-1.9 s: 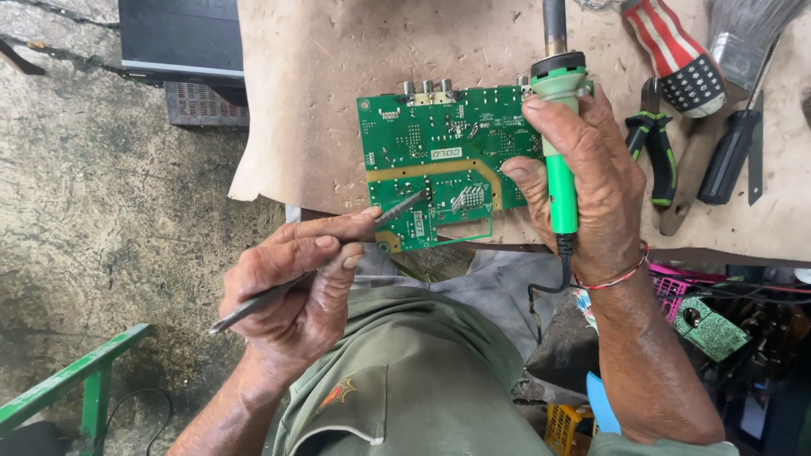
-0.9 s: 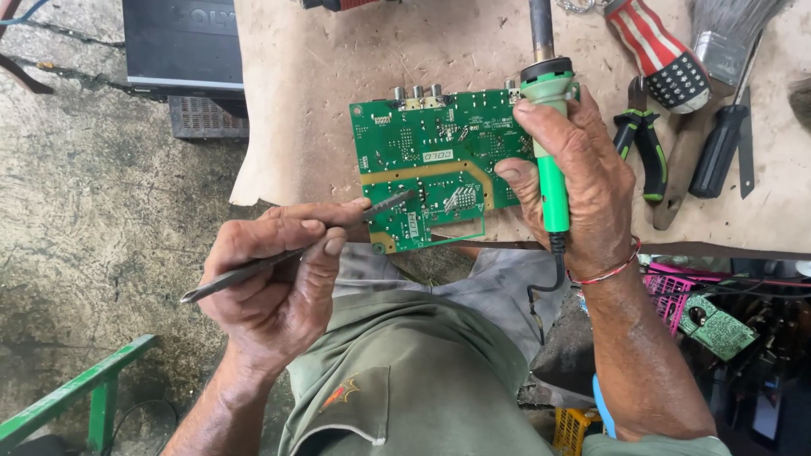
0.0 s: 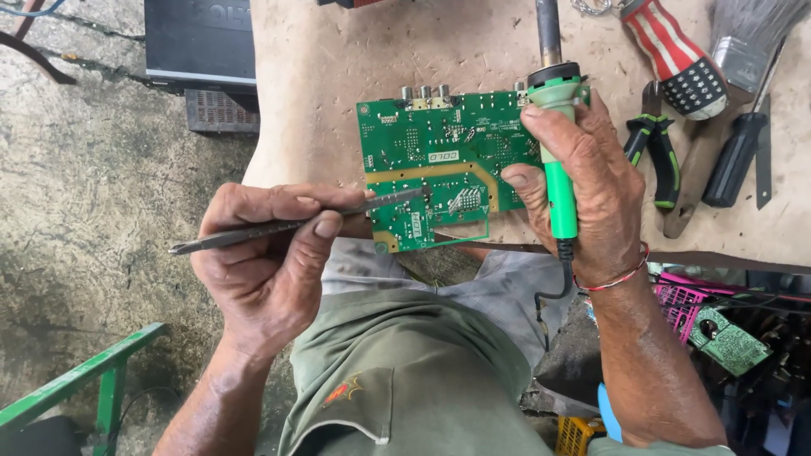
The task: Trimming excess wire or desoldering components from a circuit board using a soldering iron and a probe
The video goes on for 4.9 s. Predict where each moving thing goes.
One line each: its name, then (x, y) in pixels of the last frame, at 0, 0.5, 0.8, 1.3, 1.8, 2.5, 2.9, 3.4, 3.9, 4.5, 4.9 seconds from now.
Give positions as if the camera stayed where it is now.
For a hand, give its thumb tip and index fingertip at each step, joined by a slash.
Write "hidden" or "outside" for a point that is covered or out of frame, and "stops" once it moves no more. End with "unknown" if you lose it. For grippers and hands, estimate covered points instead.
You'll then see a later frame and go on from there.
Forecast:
green soldering iron: (555, 101) (591, 285) (527, 329) (513, 317) (514, 323) (510, 323) (507, 323) (507, 318) (543, 318) (563, 114) (591, 113)
dark metal probe: (298, 223) (300, 225) (300, 227) (296, 223) (297, 221) (296, 222) (293, 222) (294, 221) (297, 220) (314, 228) (280, 221)
left hand: (325, 218)/(303, 217) (330, 221)/(305, 221) (330, 221)/(308, 221) (328, 217)/(306, 218) (329, 216)/(307, 216) (330, 215)/(304, 215) (331, 215)/(303, 215) (330, 214)/(304, 214) (332, 215)/(307, 212) (347, 221)/(322, 217) (315, 214)/(286, 214)
right hand: (507, 166)/(532, 118) (594, 322)/(578, 295) (529, 374)/(547, 341) (515, 356)/(520, 329) (513, 370)/(512, 340) (533, 364)/(506, 344) (529, 375)/(494, 344) (532, 349)/(498, 340) (553, 357)/(546, 328) (516, 178)/(542, 136) (534, 186)/(570, 140)

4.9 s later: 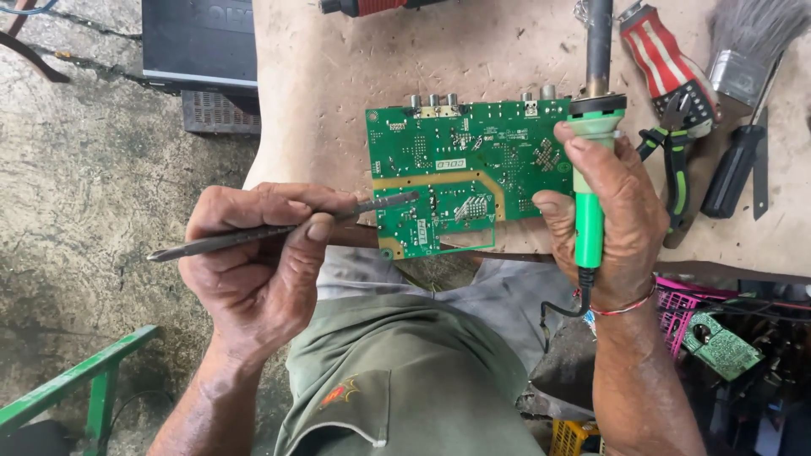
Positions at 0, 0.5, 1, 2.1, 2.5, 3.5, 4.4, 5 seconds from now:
green soldering iron: (596, 124) (579, 126) (572, 121) (577, 124) (540, 297) (518, 326) (601, 216) (584, 140)
dark metal probe: (285, 228) (312, 224) (314, 235) (317, 237) (314, 234) (307, 232) (320, 234) (333, 230)
left hand: (321, 222)/(291, 221) (346, 227)/(327, 221) (351, 227)/(323, 227) (348, 229)/(323, 230) (350, 228)/(322, 230) (345, 226)/(318, 224) (363, 229)/(344, 227) (376, 228)/(362, 228)
right hand: (537, 195)/(574, 151) (529, 191)/(558, 145) (528, 189)/(554, 143) (544, 200)/(564, 145) (528, 351)/(556, 315) (517, 372)/(522, 342) (565, 268)/(594, 246) (556, 211)/(583, 162)

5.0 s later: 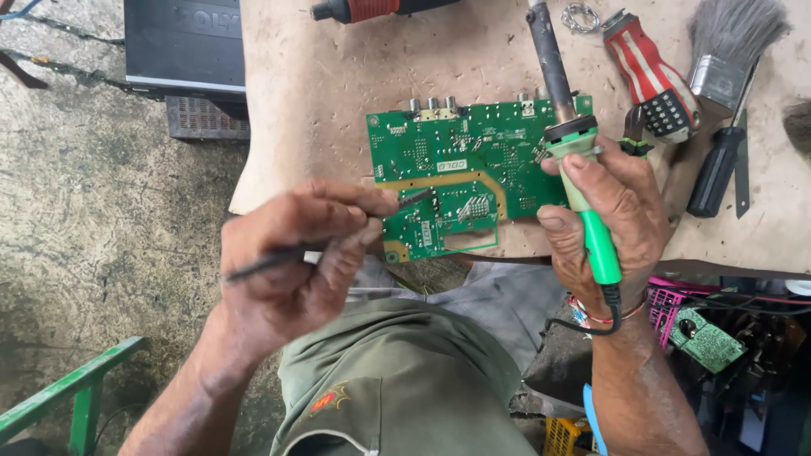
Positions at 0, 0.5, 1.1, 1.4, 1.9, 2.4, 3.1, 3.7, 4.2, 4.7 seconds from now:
green circuit board: (482, 171) (490, 169) (491, 168) (489, 166) (488, 163) (489, 162) (518, 166) (503, 188) (448, 160) (387, 129)
green soldering iron: (573, 143) (576, 142) (578, 145) (578, 141) (601, 104) (585, 108) (693, 282) (692, 372) (687, 377) (694, 393)
dark metal probe: (327, 238) (352, 248) (335, 238) (333, 234) (338, 232) (352, 241) (404, 250) (594, 125) hidden hidden
left hand: (371, 235)/(356, 235) (395, 231)/(380, 235) (376, 231)/(355, 228) (372, 234)/(353, 230) (374, 230)/(358, 229) (383, 240)/(387, 240) (397, 234)/(432, 215) (577, 189)/(607, 103) unknown
right hand: (547, 213)/(572, 164) (560, 215)/(581, 165) (568, 217)/(584, 165) (571, 214)/(588, 164) (561, 169)/(586, 120) (543, 176)/(569, 128) (663, 326)/(696, 300) (647, 428)/(673, 393) (659, 412)/(680, 402) outside/(711, 426)

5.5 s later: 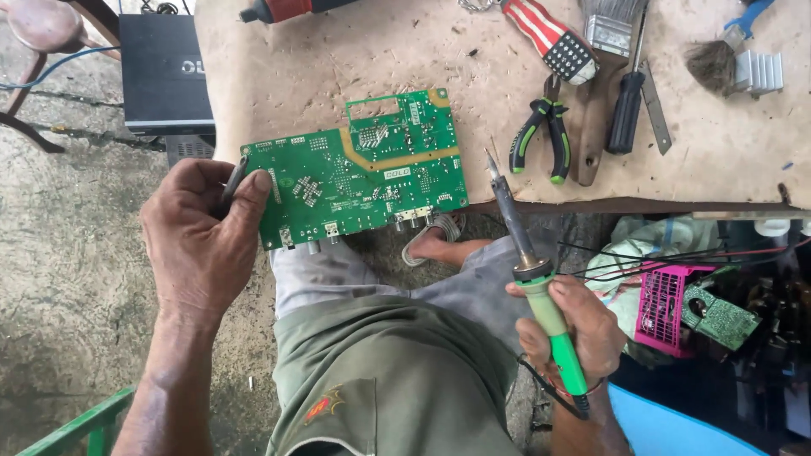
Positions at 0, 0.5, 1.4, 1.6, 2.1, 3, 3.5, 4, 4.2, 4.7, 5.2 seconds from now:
green soldering iron: (536, 279) (536, 272) (508, 253) (504, 252) (497, 254) (497, 252) (501, 255) (561, 224) (542, 253) (509, 263) (503, 261)
dark metal probe: (233, 185) (175, 243) (320, 141) (322, 138) (334, 135) (344, 137) (338, 142) (243, 143) (300, 154) (341, 157) (344, 156)
left hand: (264, 173)/(241, 180) (156, 188)/(165, 201) (349, 142)/(334, 132) (350, 139)/(335, 131) (358, 138)/(347, 128) (371, 140)/(360, 127) (363, 145)/(352, 131) (271, 136)/(254, 114) (329, 157)/(316, 135) (362, 159)/(362, 137) (363, 156)/(364, 134)
right hand: (522, 323)/(559, 290) (537, 316)/(559, 287) (508, 287)/(528, 265) (505, 291)/(523, 266) (492, 292)/(507, 268) (491, 290)/(504, 265) (500, 294)/(514, 268) (550, 267)/(587, 241) (539, 287)/(571, 268) (504, 303)/(529, 278) (498, 298)/(520, 275)

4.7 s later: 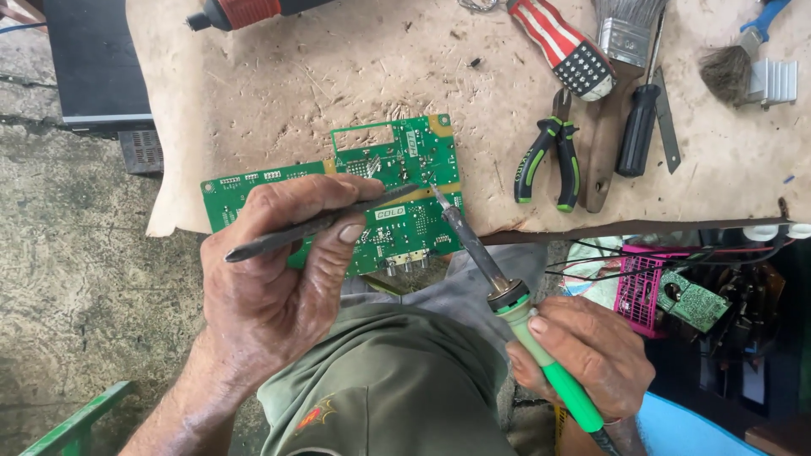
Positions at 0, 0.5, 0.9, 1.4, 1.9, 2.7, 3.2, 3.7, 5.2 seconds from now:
green soldering iron: (512, 304) (505, 302) (503, 301) (503, 303) (500, 302) (496, 310) (485, 311) (477, 311) (505, 311)
dark metal probe: (324, 222) (327, 220) (332, 217) (330, 221) (318, 218) (309, 210) (311, 210) (307, 208) (323, 219)
left hand: (350, 223)/(349, 195) (351, 219)/(351, 191) (357, 219)/(353, 194) (352, 221)/(347, 203) (343, 215)/(336, 200) (336, 212)/(325, 197) (340, 210)/(328, 195) (335, 207)/(324, 195) (349, 219)/(341, 205)
right hand: (507, 347)/(535, 324) (500, 342)/(526, 321) (497, 346)/(524, 321) (499, 346)/(523, 322) (500, 346)/(521, 318) (495, 356)/(520, 330) (482, 356)/(503, 332) (475, 353)/(491, 337) (501, 353)/(523, 330)

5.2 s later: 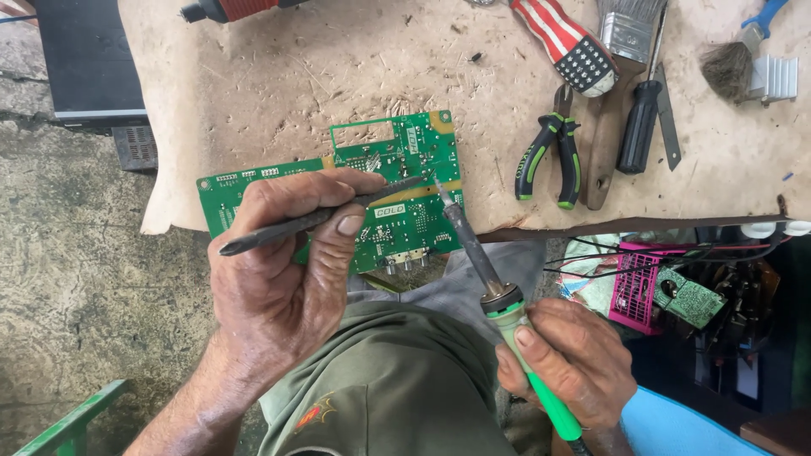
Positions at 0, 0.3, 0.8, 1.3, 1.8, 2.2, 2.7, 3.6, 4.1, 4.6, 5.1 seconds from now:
green soldering iron: (506, 308) (496, 302) (496, 304) (505, 296) (508, 292) (508, 292) (511, 289) (511, 292) (504, 298) stops
dark metal probe: (323, 214) (327, 212) (329, 212) (343, 221) (350, 227) (366, 244) (359, 219) (369, 234) (383, 224) (384, 237) (417, 272)
left hand: (349, 214)/(341, 200) (352, 213)/(344, 198) (355, 213)/(350, 198) (360, 218)/(367, 215) (371, 222)/(376, 217) (373, 236)/(394, 239) (368, 218)/(383, 224) (365, 232)/(386, 234) (393, 213)/(398, 224) (324, 236)/(403, 229) (417, 232)/(435, 264)
right hand: (501, 350)/(524, 327) (493, 349)/(515, 325) (492, 346)/(514, 323) (503, 342)/(528, 315) (510, 335)/(534, 303) (512, 335)/(534, 303) (514, 334)/(536, 303) (512, 340)/(538, 309) (502, 341)/(529, 312) (507, 339)/(532, 308) (500, 343)/(525, 310)

